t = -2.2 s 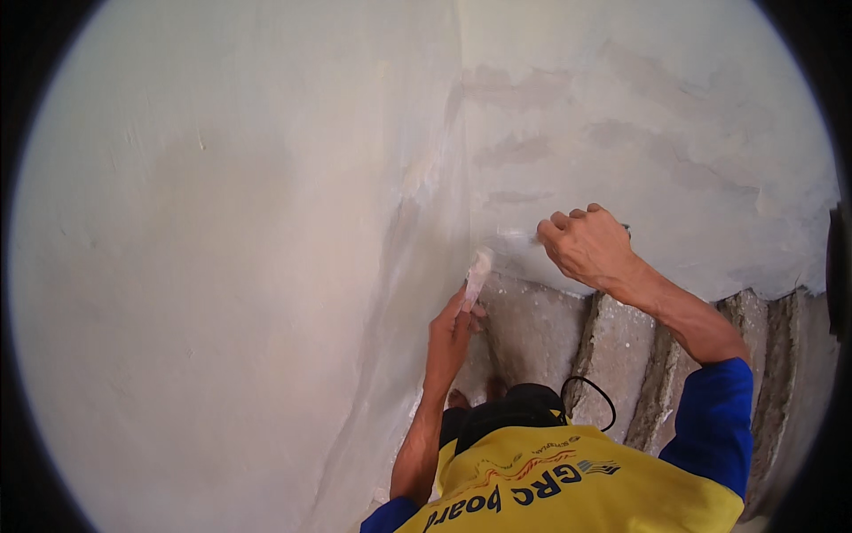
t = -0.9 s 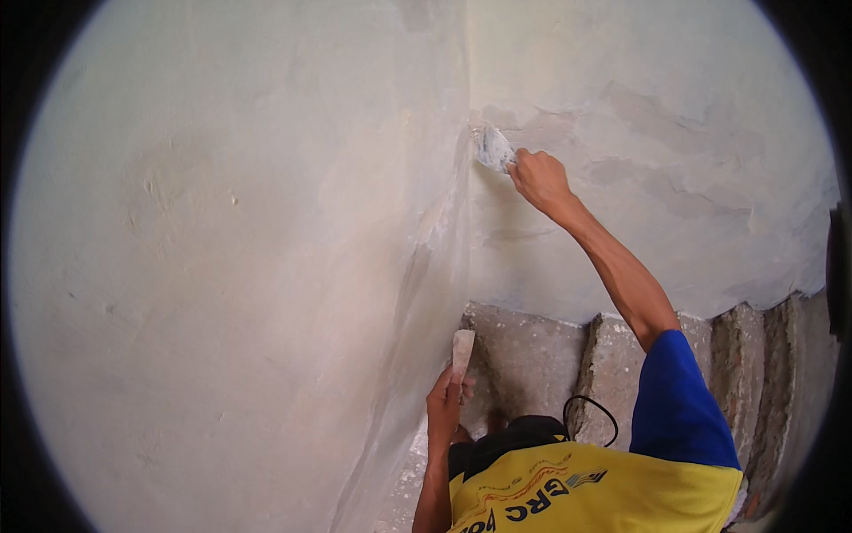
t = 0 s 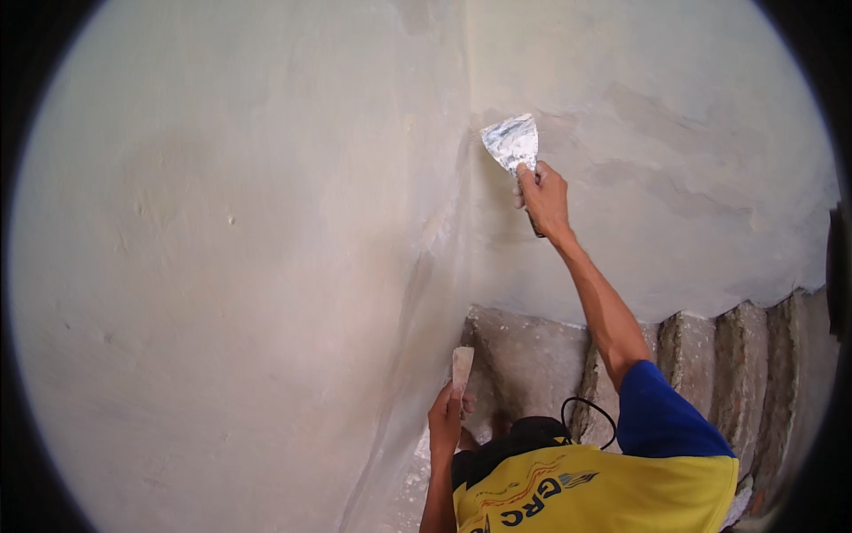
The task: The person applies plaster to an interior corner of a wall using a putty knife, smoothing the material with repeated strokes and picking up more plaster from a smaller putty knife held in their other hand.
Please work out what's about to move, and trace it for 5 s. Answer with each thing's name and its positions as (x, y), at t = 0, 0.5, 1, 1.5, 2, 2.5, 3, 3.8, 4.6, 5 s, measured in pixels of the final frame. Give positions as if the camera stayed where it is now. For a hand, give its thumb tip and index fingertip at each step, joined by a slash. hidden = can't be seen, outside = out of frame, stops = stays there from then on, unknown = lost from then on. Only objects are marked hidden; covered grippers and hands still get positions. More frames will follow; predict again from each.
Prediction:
wide putty knife with dark handle: (519, 160) (537, 166) (581, 157) (495, 159) (565, 184) (514, 165) (541, 167) (494, 159) (517, 165) (521, 177)
narrow pink putty knife: (461, 380) (454, 384) (456, 388) (448, 389) stops
left hand: (457, 392)/(465, 382) (450, 397)/(456, 387) (452, 399)/(460, 392) (446, 399)/(454, 393) stops
right hand: (521, 167)/(522, 182) (547, 176)/(555, 179) (589, 169)/(599, 172) (501, 171)/(513, 172) (571, 198)/(578, 205) (526, 175)/(531, 176) (548, 179)/(544, 183) (499, 168)/(513, 169) (525, 173)/(535, 178) (524, 187)/(529, 196)

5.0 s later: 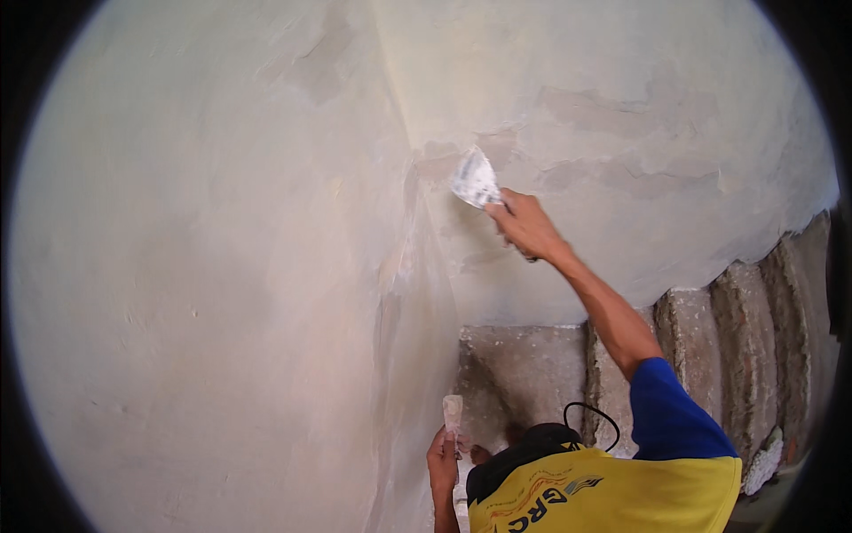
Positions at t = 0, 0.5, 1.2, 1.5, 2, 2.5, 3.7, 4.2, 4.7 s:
wide putty knife with dark handle: (486, 195) (516, 187) (529, 188) (559, 209) (520, 304) (519, 306) (536, 336) (547, 358) (532, 348)
narrow pink putty knife: (453, 424) (449, 428) (451, 426) (452, 424) (452, 422) (462, 415) (456, 438) (456, 432) (468, 441)
left hand: (451, 433)/(458, 427) (447, 438)/(455, 433) (448, 436)/(454, 428) (450, 434)/(455, 426) (446, 431)/(457, 429) (459, 425)/(466, 419) (452, 446)/(461, 445) (452, 438)/(462, 437) (463, 447)/(467, 442)
right hand: (491, 205)/(497, 213) (521, 199)/(520, 207) (537, 196)/(544, 194) (559, 224)/(562, 210) (519, 309)/(508, 313) (528, 316)/(515, 323) (543, 340)/(533, 354) (558, 357)/(542, 371) (546, 347)/(531, 357)

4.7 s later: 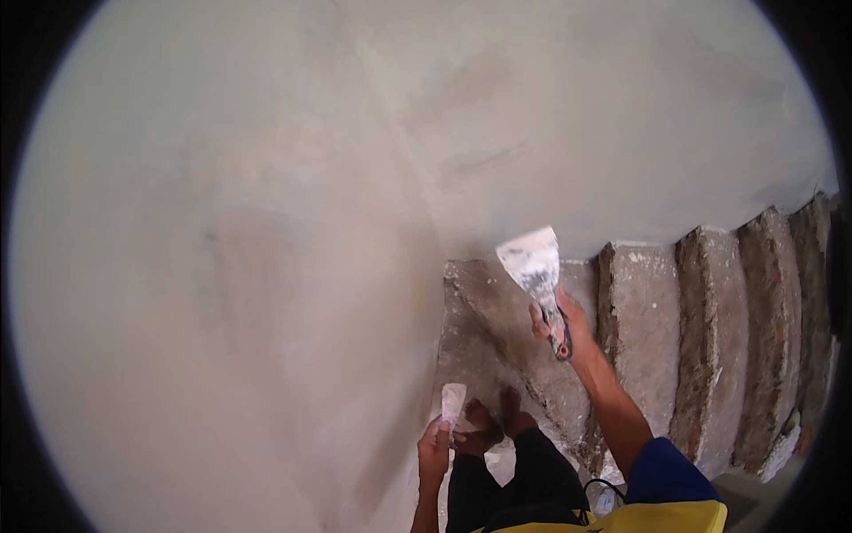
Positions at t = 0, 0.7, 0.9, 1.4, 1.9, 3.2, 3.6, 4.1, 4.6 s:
wide putty knife with dark handle: (541, 284) (504, 271) (505, 283) (509, 279) (499, 314) (563, 184) (545, 158) (476, 192) (491, 184)
narrow pink putty knife: (451, 414) (473, 300) (472, 301) (461, 305) (467, 309) (466, 349) stops
left hand: (445, 424)/(452, 415) (467, 307)/(473, 304) (467, 308)/(473, 304) (457, 314)/(463, 306) (456, 322)/(462, 308) (461, 352)/(469, 351) stops
right hand: (561, 284)/(538, 298) (515, 281)/(507, 273) (512, 285)/(500, 273) (512, 288)/(511, 284) (502, 311)/(503, 316) (565, 197)/(561, 174) (532, 167)/(547, 140) (468, 203)/(477, 178) (492, 194)/(489, 175)

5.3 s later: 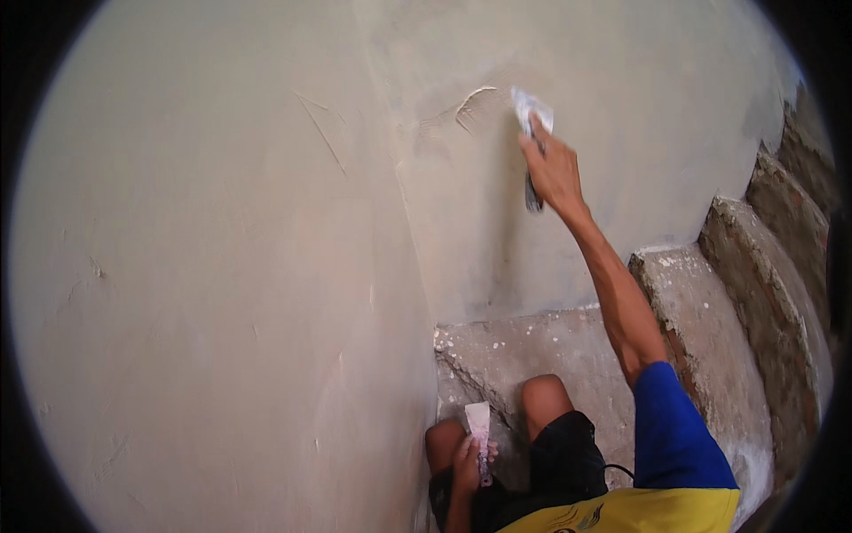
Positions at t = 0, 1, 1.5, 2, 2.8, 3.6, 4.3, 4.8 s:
wide putty knife with dark handle: (534, 128) (476, 177) (444, 158) (450, 151) (442, 144) (571, 87) (594, 100) (499, 154)
right hand: (521, 146)/(530, 118) (479, 200)/(469, 168) (432, 175)/(449, 141) (464, 173)/(445, 142) (464, 145)/(432, 140) (565, 100)/(559, 76) (586, 111)/(588, 91) (496, 168)/(502, 135)

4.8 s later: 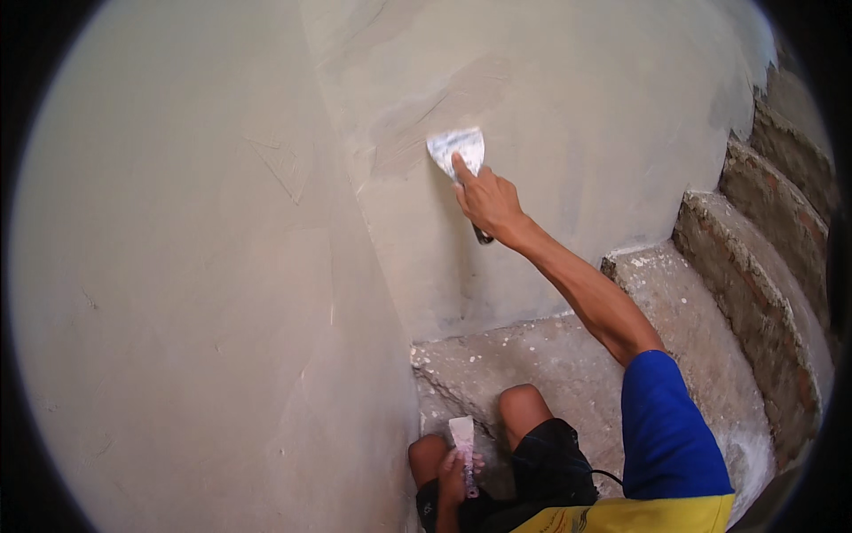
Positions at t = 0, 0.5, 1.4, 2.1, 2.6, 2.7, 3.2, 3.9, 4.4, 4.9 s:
wide putty knife with dark handle: (462, 168) (456, 127) (468, 161) (413, 176) (448, 152) (440, 162) (478, 290) (493, 346) (503, 329) (527, 373)
narrow pink putty knife: (465, 448) (465, 449) (467, 448) (469, 447) (469, 448) (469, 447) (436, 400) (452, 380) (456, 375) (464, 390)
left hand: (459, 452)/(471, 450) (460, 452)/(472, 451) (461, 453)/(472, 451) (463, 453)/(475, 450) (464, 453)/(476, 448) (464, 454)/(474, 449) (433, 410)/(442, 405) (446, 390)/(457, 387) (451, 391)/(459, 383) (444, 415)/(460, 388)
right hand: (460, 182)/(465, 148) (443, 139)/(457, 110) (460, 172)/(472, 147) (399, 192)/(417, 162) (441, 178)/(447, 144) (447, 185)/(443, 149) (499, 295)/(488, 312) (517, 348)/(488, 334) (520, 339)/(512, 332) (538, 366)/(537, 377)

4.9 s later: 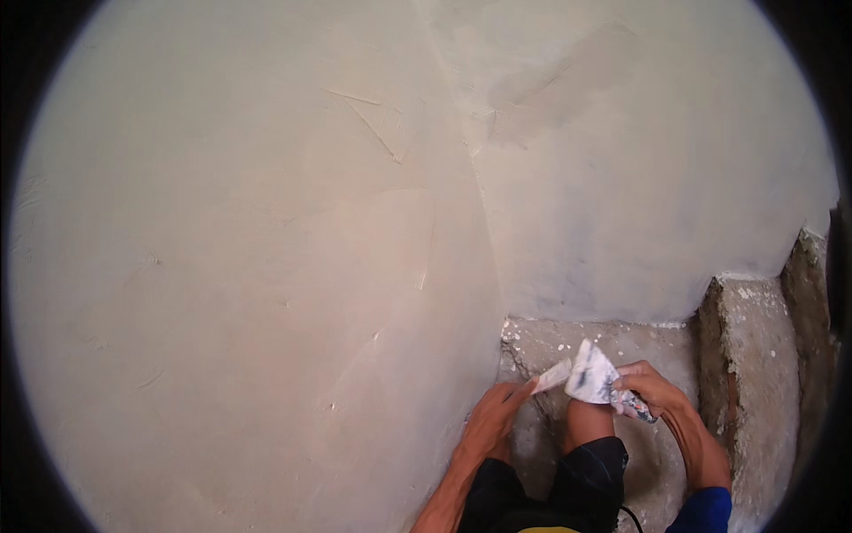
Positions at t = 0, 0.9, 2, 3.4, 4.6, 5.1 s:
wide putty knife with dark handle: (606, 384) (506, 219) (483, 192) (464, 274) (483, 242) (476, 317)
narrow pink putty knife: (541, 384) (435, 464) (471, 484) (473, 481) (478, 483) (481, 476)
left hand: (514, 404)/(537, 381) (436, 475)/(444, 471) (470, 493)/(478, 494) (472, 489)/(479, 489) (473, 494)/(480, 495) (478, 486)/(483, 487)
right hand: (619, 380)/(614, 390) (511, 231)/(499, 204) (480, 188)/(475, 200) (470, 293)/(460, 267) (487, 257)/(473, 236) (489, 345)/(475, 309)

